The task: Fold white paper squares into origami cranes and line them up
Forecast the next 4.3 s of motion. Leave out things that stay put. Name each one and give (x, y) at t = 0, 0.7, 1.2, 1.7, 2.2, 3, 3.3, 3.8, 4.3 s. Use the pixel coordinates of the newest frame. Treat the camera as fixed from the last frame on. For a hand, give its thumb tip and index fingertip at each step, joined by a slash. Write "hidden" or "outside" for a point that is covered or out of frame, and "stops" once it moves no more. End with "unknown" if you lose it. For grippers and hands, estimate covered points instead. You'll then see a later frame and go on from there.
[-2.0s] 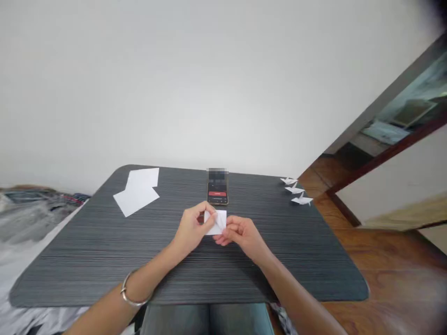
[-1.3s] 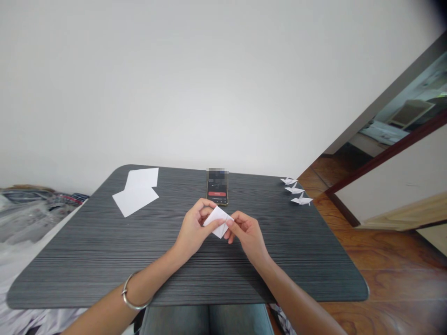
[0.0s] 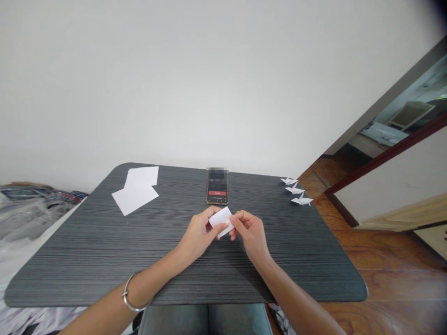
left hand: (229, 224)/(228, 218) (231, 227)/(225, 215) (233, 229)/(226, 222) (233, 227)/(227, 233) (231, 229)/(232, 228) (221, 215)/(222, 212) (226, 225)/(225, 221) stops
right hand: (229, 217)/(231, 226) (230, 218)/(229, 221) (228, 219)/(232, 230) (227, 219)/(233, 230) (233, 215)/(235, 227) (232, 217)/(232, 208) (230, 220)/(229, 222) (232, 224)/(235, 224) (230, 225)/(232, 226)

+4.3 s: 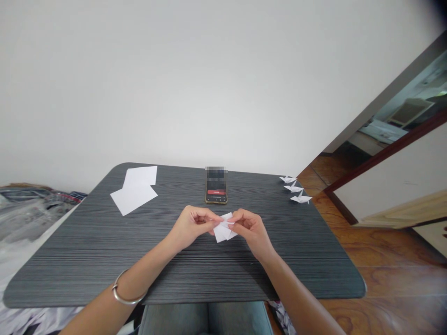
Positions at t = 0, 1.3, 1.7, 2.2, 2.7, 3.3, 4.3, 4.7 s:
partly folded white origami paper: (225, 227) (224, 222) stops
left hand: (221, 224)/(223, 222) (221, 217)/(221, 214) (221, 219)/(223, 210) (221, 217)/(222, 213) (219, 209)/(221, 209) (219, 213)/(220, 205) (221, 218)/(220, 213) (221, 213)/(216, 227)

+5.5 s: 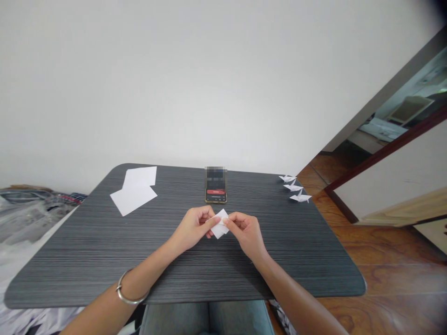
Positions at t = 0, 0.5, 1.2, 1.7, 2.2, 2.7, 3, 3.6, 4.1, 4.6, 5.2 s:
partly folded white origami paper: (220, 223) (220, 223) (219, 226) (220, 227) (222, 220) (221, 225) (222, 226) (221, 228) (222, 229) (218, 234) (218, 232)
left hand: (224, 218)/(215, 225) (222, 217)/(213, 225) (224, 219)/(217, 225) (225, 222)/(217, 227) (223, 219)/(217, 209) (221, 221)/(220, 208) (222, 222)/(221, 209) (223, 224)/(223, 211) (222, 219)/(221, 210) (225, 219)/(215, 227) (221, 218)/(212, 232)
right hand: (224, 220)/(224, 230) (226, 218)/(224, 214) (224, 217)/(224, 220) (223, 218)/(225, 227) (230, 215)/(233, 227) (226, 220)/(231, 231) (226, 221)/(227, 231) (226, 224)/(228, 231) (224, 225)/(226, 231) (221, 229)/(223, 235) (219, 228)/(220, 233)

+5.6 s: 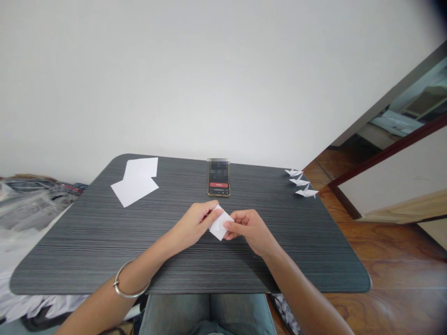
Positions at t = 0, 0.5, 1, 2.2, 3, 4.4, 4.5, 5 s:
left hand: (224, 211)/(214, 224) (224, 212)/(213, 224) (224, 214)/(214, 223) (220, 207)/(213, 215) (219, 206)/(212, 215) (227, 218)/(223, 224) stops
right hand: (222, 225)/(223, 229) (223, 225)/(224, 229) (220, 225)/(222, 230) (224, 222)/(225, 225) (223, 216)/(224, 223) (227, 213)/(230, 221) stops

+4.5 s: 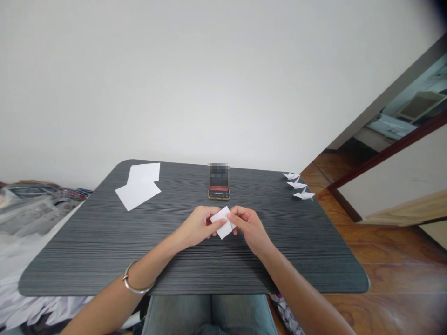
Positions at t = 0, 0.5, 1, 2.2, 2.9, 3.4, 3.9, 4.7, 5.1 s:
partly folded white origami paper: (223, 222) (223, 220) (220, 221) (215, 215) (222, 204) (229, 204) stops
left hand: (228, 222)/(223, 228) (227, 219)/(223, 226) (226, 213)/(222, 225) (208, 196)/(214, 213) (221, 209)/(222, 207) (223, 214)/(222, 214) (225, 214)/(223, 215) (226, 212)/(223, 215) (226, 212)/(227, 212)
right hand: (227, 214)/(230, 224) (227, 214)/(231, 223) (223, 217)/(228, 224) (222, 219)/(227, 225) (229, 215)/(228, 212) (231, 214)/(232, 216) (237, 209)/(237, 215) stops

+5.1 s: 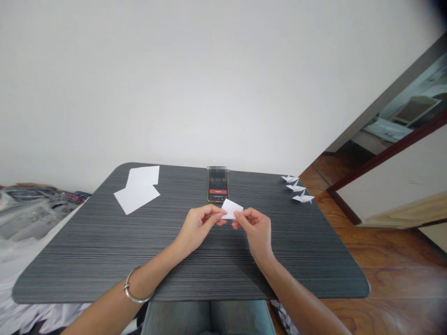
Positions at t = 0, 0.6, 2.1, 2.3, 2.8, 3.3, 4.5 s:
partly folded white origami paper: (231, 209) (232, 209) (223, 213) (224, 214) (225, 215) (227, 213) (226, 218)
left hand: (225, 215)/(227, 216) (224, 217)/(228, 216) (228, 219)/(218, 210) (228, 220)/(220, 210) (231, 224)/(224, 211) (228, 223)/(224, 203) (225, 221)/(224, 212)
right hand: (234, 212)/(237, 220) (235, 212)/(238, 220) (233, 214)/(231, 219) (229, 217)/(229, 229) (230, 217)/(234, 231) (232, 214)/(236, 227) (233, 213)/(231, 208)

